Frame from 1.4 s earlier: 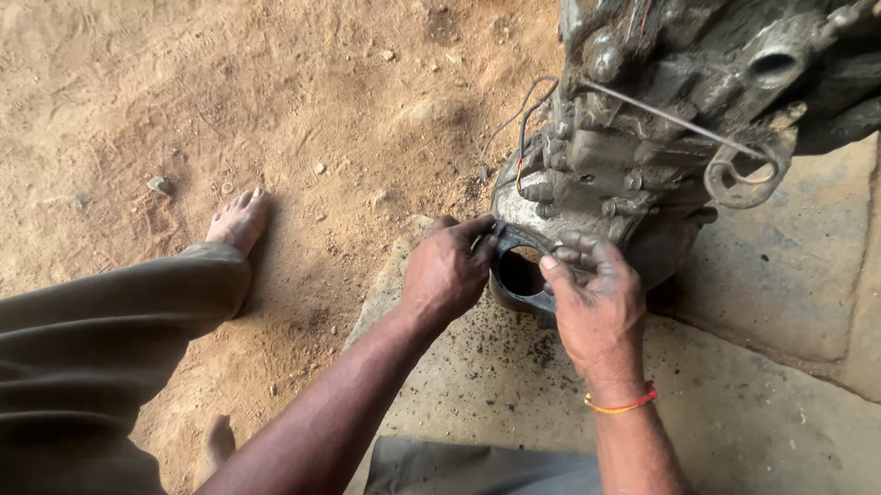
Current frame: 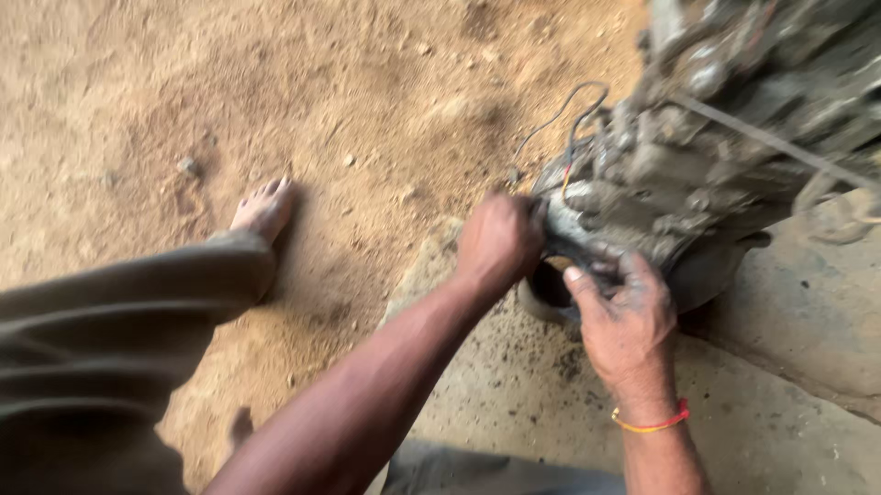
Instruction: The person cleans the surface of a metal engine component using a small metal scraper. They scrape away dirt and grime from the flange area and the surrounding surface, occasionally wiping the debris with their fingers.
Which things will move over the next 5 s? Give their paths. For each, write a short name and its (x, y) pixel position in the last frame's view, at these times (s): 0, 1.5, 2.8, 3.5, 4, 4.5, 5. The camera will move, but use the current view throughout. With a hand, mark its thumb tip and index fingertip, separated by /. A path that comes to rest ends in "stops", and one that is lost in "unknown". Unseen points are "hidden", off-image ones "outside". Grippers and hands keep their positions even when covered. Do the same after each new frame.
flat metal scraper blade: (538, 210) (531, 205) (535, 205) (543, 209) (548, 232) (554, 245) (556, 238)
left hand: (545, 204)/(531, 214) (533, 207)/(528, 214) (528, 219)/(533, 213) (540, 215)/(540, 198) (548, 239)/(543, 225) (561, 255)/(561, 239) (561, 247)/(560, 231)
right hand: (573, 267)/(592, 245) (573, 267)/(592, 249) (580, 267)/(598, 247) (581, 268)/(598, 251) (613, 258)/(618, 247) (614, 253)/(623, 240) (621, 254)/(625, 241)

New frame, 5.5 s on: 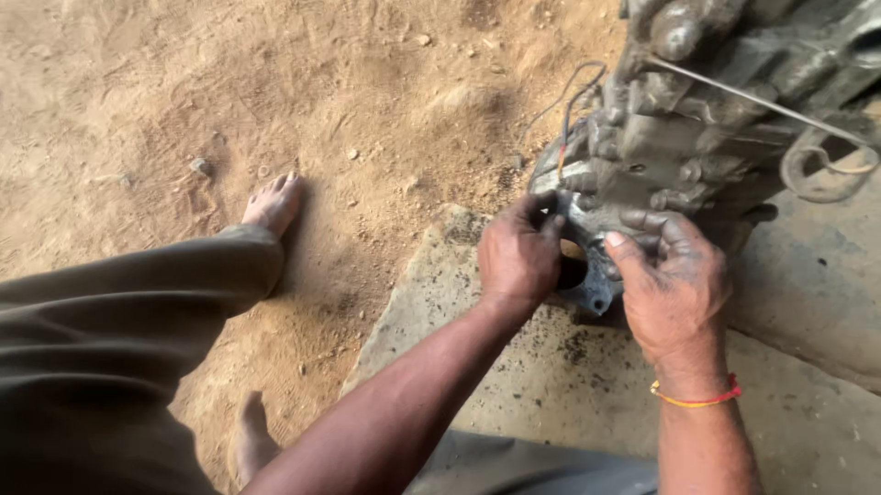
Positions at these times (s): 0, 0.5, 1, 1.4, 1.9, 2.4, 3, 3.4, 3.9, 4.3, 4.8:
flat metal scraper blade: (559, 208) (563, 214) (565, 219) (563, 213) (562, 209) (573, 230) (559, 219) (540, 241) (500, 210) (519, 221) (568, 266)
left hand: (562, 215)/(558, 197) (561, 225)/(548, 208) (563, 222)/(564, 210) (566, 202)/(575, 210) (564, 207)/(567, 200) (571, 233)/(575, 224) (561, 222)/(559, 207) (536, 245)/(539, 239) (495, 220)/(497, 215) (522, 237)/(527, 228) (558, 260)/(586, 251)
right hand: (610, 239)/(617, 224) (613, 232)/(623, 217) (615, 230)/(625, 213) (613, 235)/(626, 219) (611, 241)/(623, 227) (613, 234)/(623, 218) (603, 231)/(617, 214) (606, 236)/(613, 222) (618, 230)/(612, 231) (619, 231)/(614, 234) (634, 223)/(626, 227)

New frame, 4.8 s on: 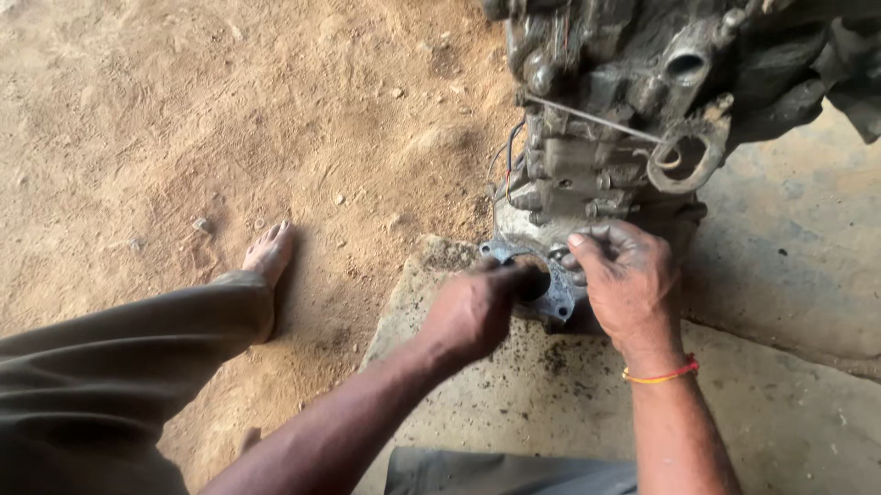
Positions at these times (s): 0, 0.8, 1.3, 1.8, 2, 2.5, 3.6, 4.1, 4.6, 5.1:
flat metal scraper blade: (527, 279) (463, 264) (490, 247) (482, 244) (443, 236) (494, 277) (522, 244) (579, 244) (571, 253) (573, 241)
left hand: (517, 274)/(543, 264) (460, 260)/(470, 260) (482, 257)/(491, 256) (475, 257)/(494, 245) (441, 243)/(445, 235) (491, 243)/(493, 244) (341, 244)/(360, 213) (466, 297)/(448, 270) (527, 300)/(507, 257) (527, 293)/(498, 256)
right hand: (576, 235)/(572, 240) (583, 237)/(581, 241) (574, 238)/(570, 245) (575, 238)/(570, 241) (572, 237)/(568, 242) (498, 282)/(500, 274) (504, 239)/(506, 232) (545, 243)/(556, 235) (531, 245)/(537, 241) (534, 239)/(540, 232)

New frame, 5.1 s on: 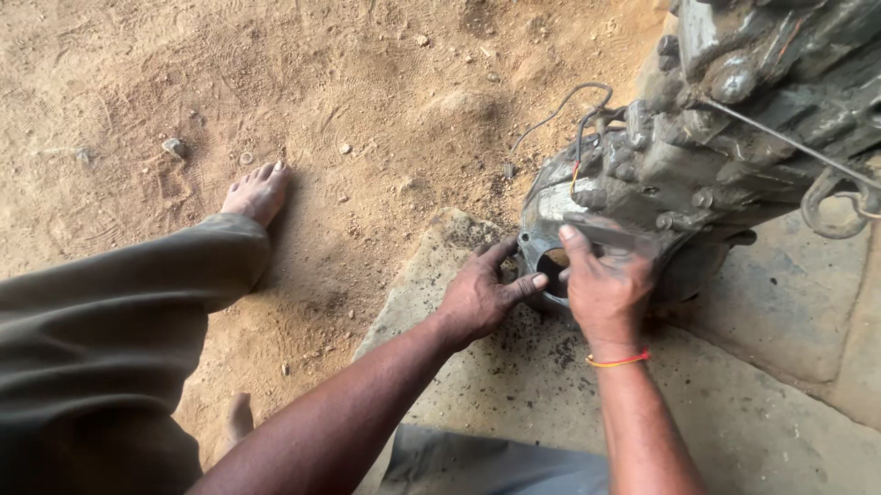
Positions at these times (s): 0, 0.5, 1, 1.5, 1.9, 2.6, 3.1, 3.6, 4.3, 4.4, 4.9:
flat metal scraper blade: (608, 237) (610, 237) (571, 254) (565, 255) (555, 255) (555, 256) (554, 259) (551, 251) (551, 249) (552, 248) (561, 248)
right hand: (570, 229)/(573, 223) (575, 229)/(582, 223) (560, 270)/(578, 239) (560, 274)/(567, 245) (558, 268)/(560, 247) (557, 268)/(558, 251) (554, 270)/(553, 250) (551, 264)/(556, 243) (551, 263)/(551, 252) (553, 260)/(555, 242) (559, 255)/(558, 245)

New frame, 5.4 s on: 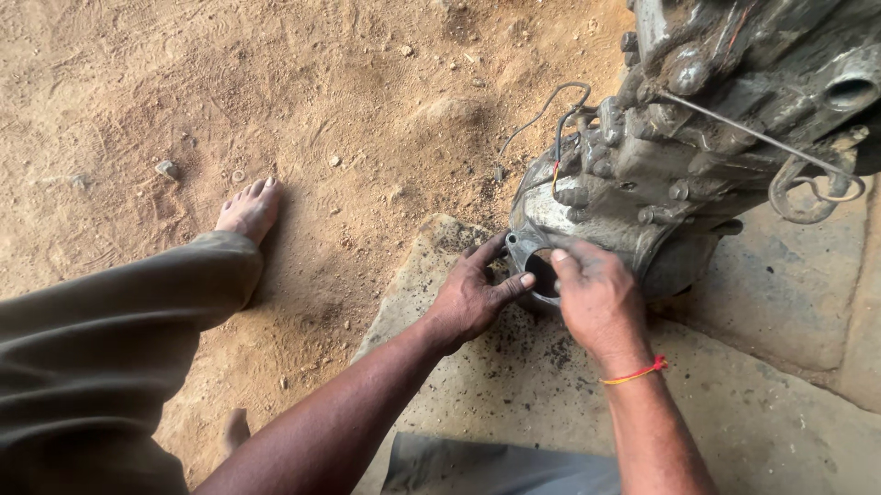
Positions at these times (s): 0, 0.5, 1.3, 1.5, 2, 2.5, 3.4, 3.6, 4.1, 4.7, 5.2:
right hand: (551, 251)/(546, 240) (565, 258)/(564, 244) (560, 266)/(561, 253) (559, 258)/(562, 248) (566, 260)/(568, 250) (558, 260)/(563, 248) (558, 263)/(563, 249) (557, 266)/(566, 250) (558, 264)/(563, 249) (560, 274)/(564, 255) (548, 271)/(553, 252)

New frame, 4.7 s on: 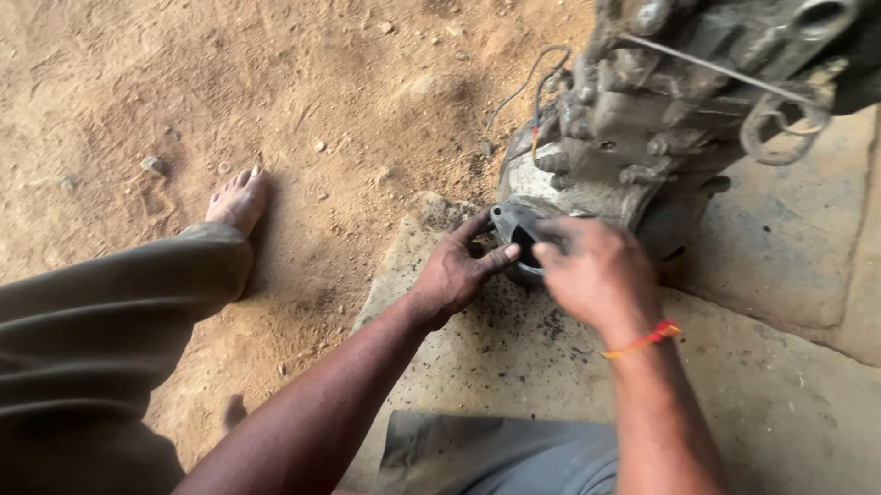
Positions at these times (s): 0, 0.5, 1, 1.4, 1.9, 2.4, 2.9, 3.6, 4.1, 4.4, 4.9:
flat metal scraper blade: (545, 234) (536, 230) (545, 254) (531, 252) (532, 234) (528, 232) (527, 227) (520, 237) (526, 246) (564, 259) (585, 294)
left hand: (521, 250)/(492, 207) (516, 247)/(494, 204) (527, 285)/(494, 210) (527, 279)/(489, 213) (518, 277)/(481, 216) stops
right hand: (546, 246)/(551, 227) (534, 243)/(539, 224) (555, 270)/(557, 246) (535, 269)/(537, 249) (524, 247)/(531, 230) (525, 249)/(527, 230) (527, 242)/(528, 227) (518, 250)/(525, 230) (525, 262)/(534, 241) (561, 267)/(565, 248) (591, 315)/(600, 293)

